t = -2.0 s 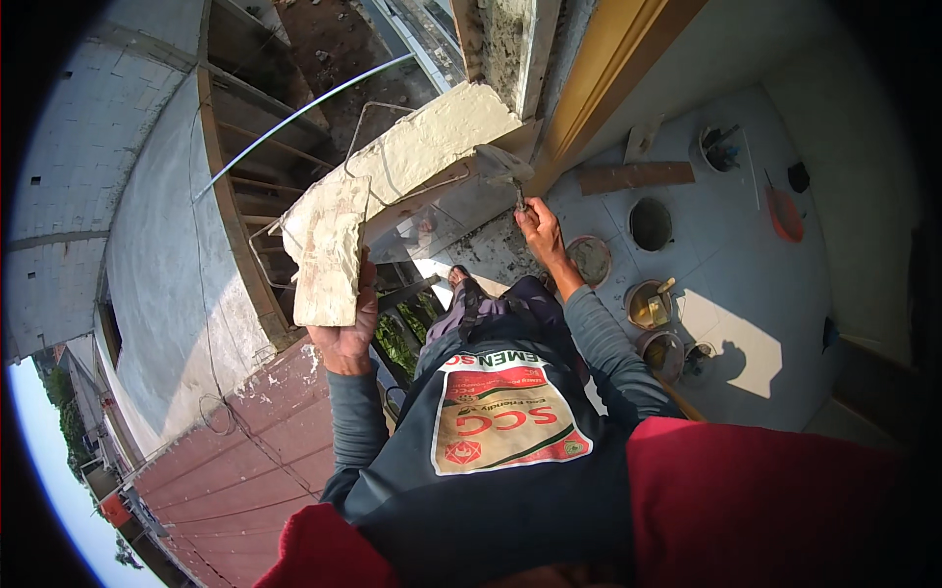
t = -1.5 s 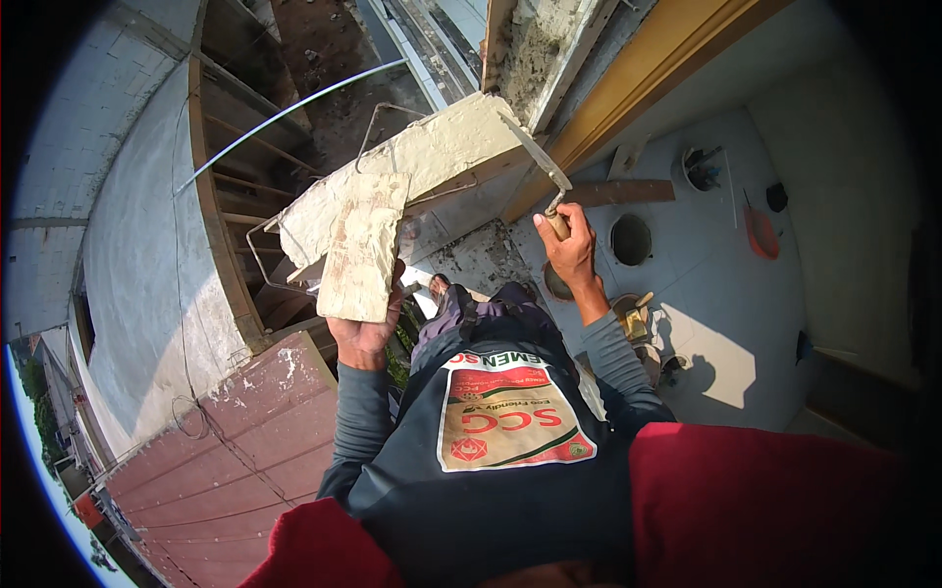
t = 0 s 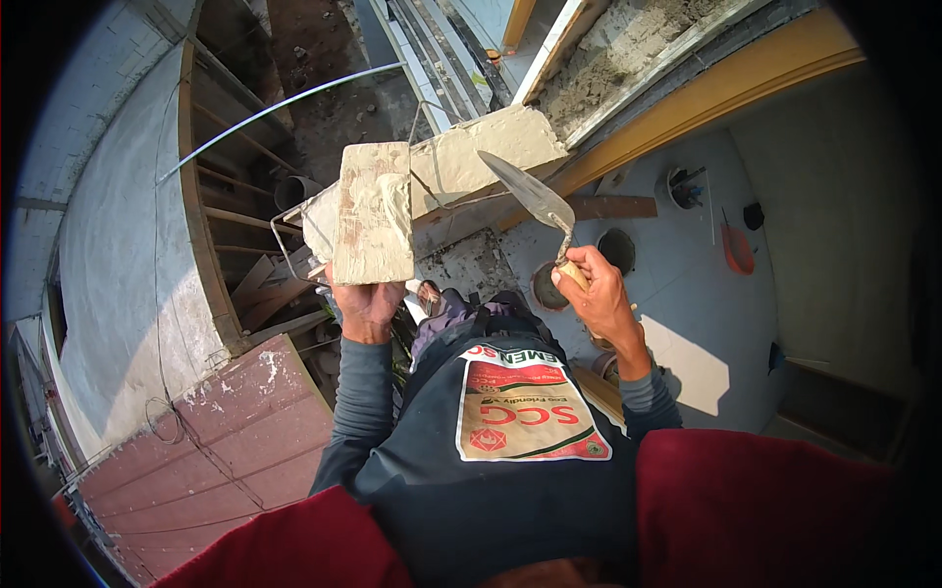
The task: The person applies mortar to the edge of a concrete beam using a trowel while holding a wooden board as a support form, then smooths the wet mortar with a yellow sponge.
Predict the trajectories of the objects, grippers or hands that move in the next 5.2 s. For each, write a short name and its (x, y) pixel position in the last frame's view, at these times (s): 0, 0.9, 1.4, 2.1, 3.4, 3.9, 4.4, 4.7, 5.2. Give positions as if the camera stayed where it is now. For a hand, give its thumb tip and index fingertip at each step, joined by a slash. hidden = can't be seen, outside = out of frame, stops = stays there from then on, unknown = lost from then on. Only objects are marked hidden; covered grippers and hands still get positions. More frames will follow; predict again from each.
steel trowel with wooden handle: (545, 207) (585, 162) (574, 167) (562, 143) (571, 169) (556, 180) (550, 194) (534, 197) (507, 183)
rectangular wooden float board: (374, 213) (479, 199) (454, 212) (426, 211) (403, 247) stops
left hand: (335, 237)/(361, 203) (445, 207)/(468, 184) (422, 229)/(451, 209) (393, 232)/(417, 211) (376, 268)/(386, 223) (382, 261)/(388, 219) (378, 256)/(393, 240) (373, 260)/(385, 248) (376, 255)/(393, 236)
right hand: (559, 274)/(568, 257) (576, 209)/(589, 204) (568, 219)/(581, 214) (561, 194)/(578, 179) (598, 208)/(590, 216) (577, 210)/(567, 218) (574, 229)/(560, 236) (577, 231)/(557, 238) (553, 199)/(536, 215)

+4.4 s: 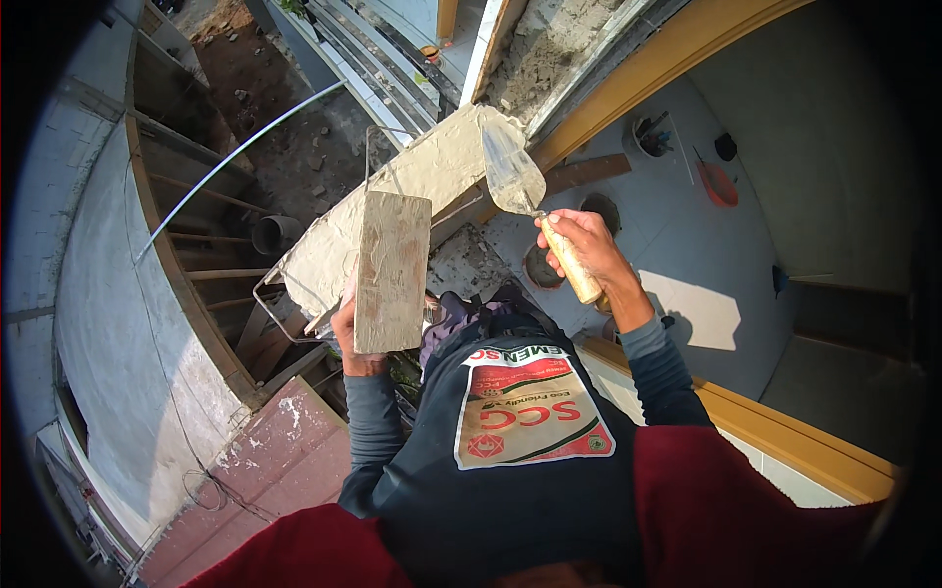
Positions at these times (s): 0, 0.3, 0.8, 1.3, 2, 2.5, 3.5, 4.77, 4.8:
steel trowel with wooden handle: (520, 187) (504, 195) (474, 188) (544, 166) (461, 199) (481, 162) (425, 231) (442, 109) (442, 109)
rectangular wooden float board: (393, 272) (389, 273) (388, 278) (441, 241) (399, 308) (356, 347) (336, 362) (316, 367) (316, 367)
bent steel rod clamp: (368, 166) (368, 166) (368, 166) (376, 173) (457, 107) stops
left hand: (365, 293)/(376, 273) (361, 297)/(370, 282) (363, 295)/(374, 272) (418, 262)/(402, 193) (379, 323)/(386, 260) (326, 367)/(344, 298) (306, 387)/(316, 317) (289, 397)/(295, 326) (289, 397)/(296, 327)
right hand: (552, 217)/(539, 226) (556, 220)/(537, 231) (523, 194)/(510, 213) (620, 192)/(584, 202) (517, 213)/(494, 231) (519, 179)/(498, 193) (481, 238)/(470, 255) (511, 130)/(493, 112) (515, 119)/(494, 103)

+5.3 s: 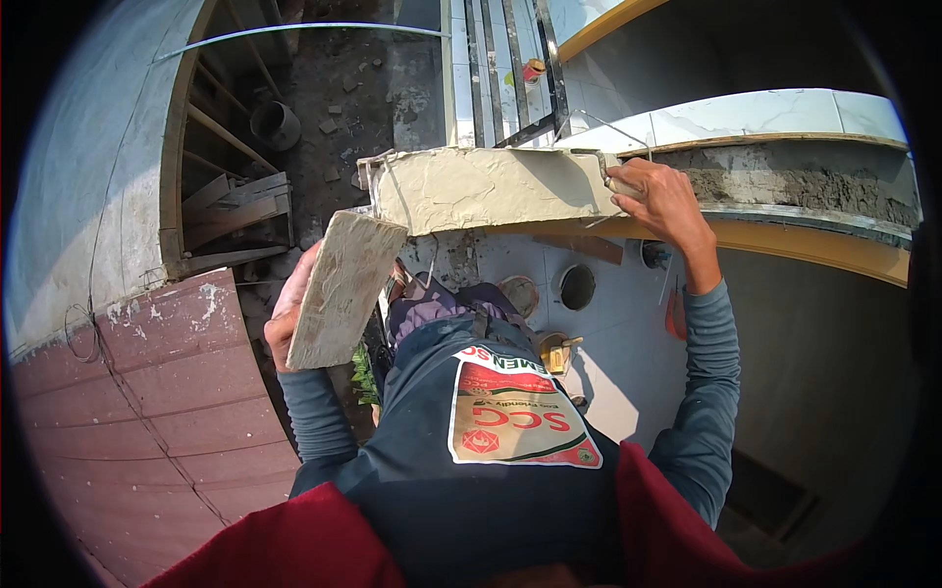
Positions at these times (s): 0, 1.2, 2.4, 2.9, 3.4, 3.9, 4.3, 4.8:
steel trowel with wooden handle: (593, 154) (516, 219) (465, 252) (579, 237) (474, 271) (459, 215) (476, 271) (456, 226)
rectangular wooden float board: (346, 290) (353, 283) (339, 298) (334, 312) (337, 298) (337, 300) (343, 299) (361, 288)
left hand: (304, 312)/(332, 234) (311, 304)/(341, 226) (302, 325)/(315, 246) (298, 336)/(308, 257) (297, 327)/(307, 250) (303, 332)/(312, 253) (312, 327)/(320, 247) (329, 312)/(350, 229)
right hand: (621, 197)/(617, 172) (577, 235)/(554, 254) (519, 273)/(507, 286) (622, 268)/(601, 276) (533, 294)/(516, 309) (511, 242)/(516, 257) (543, 285)/(533, 294) (517, 262)/(519, 253)

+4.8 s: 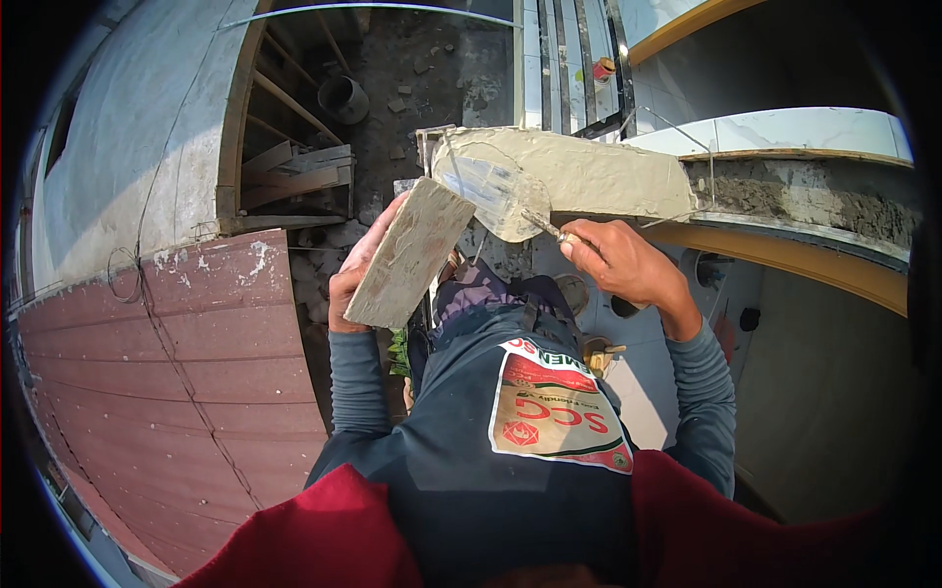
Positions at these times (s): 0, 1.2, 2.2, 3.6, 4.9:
steel trowel with wooden handle: (512, 204) (528, 179) (669, 210) (725, 298) (779, 250)
rectangular wooden float board: (409, 253) (379, 225) (365, 236) (645, 232) (677, 268)
bent steel rod clamp: (712, 176) (712, 176) (712, 176) (658, 181) (688, 170)
left hand: (373, 270)/(406, 195) (354, 238)/(364, 212) (298, 263)/(332, 219) (637, 230)/(651, 206) (669, 261)/(671, 201)
right hand: (569, 248)/(572, 241) (570, 227)/(578, 222) (663, 279)/(667, 269) (734, 363)/(712, 345) (775, 315)/(756, 289)

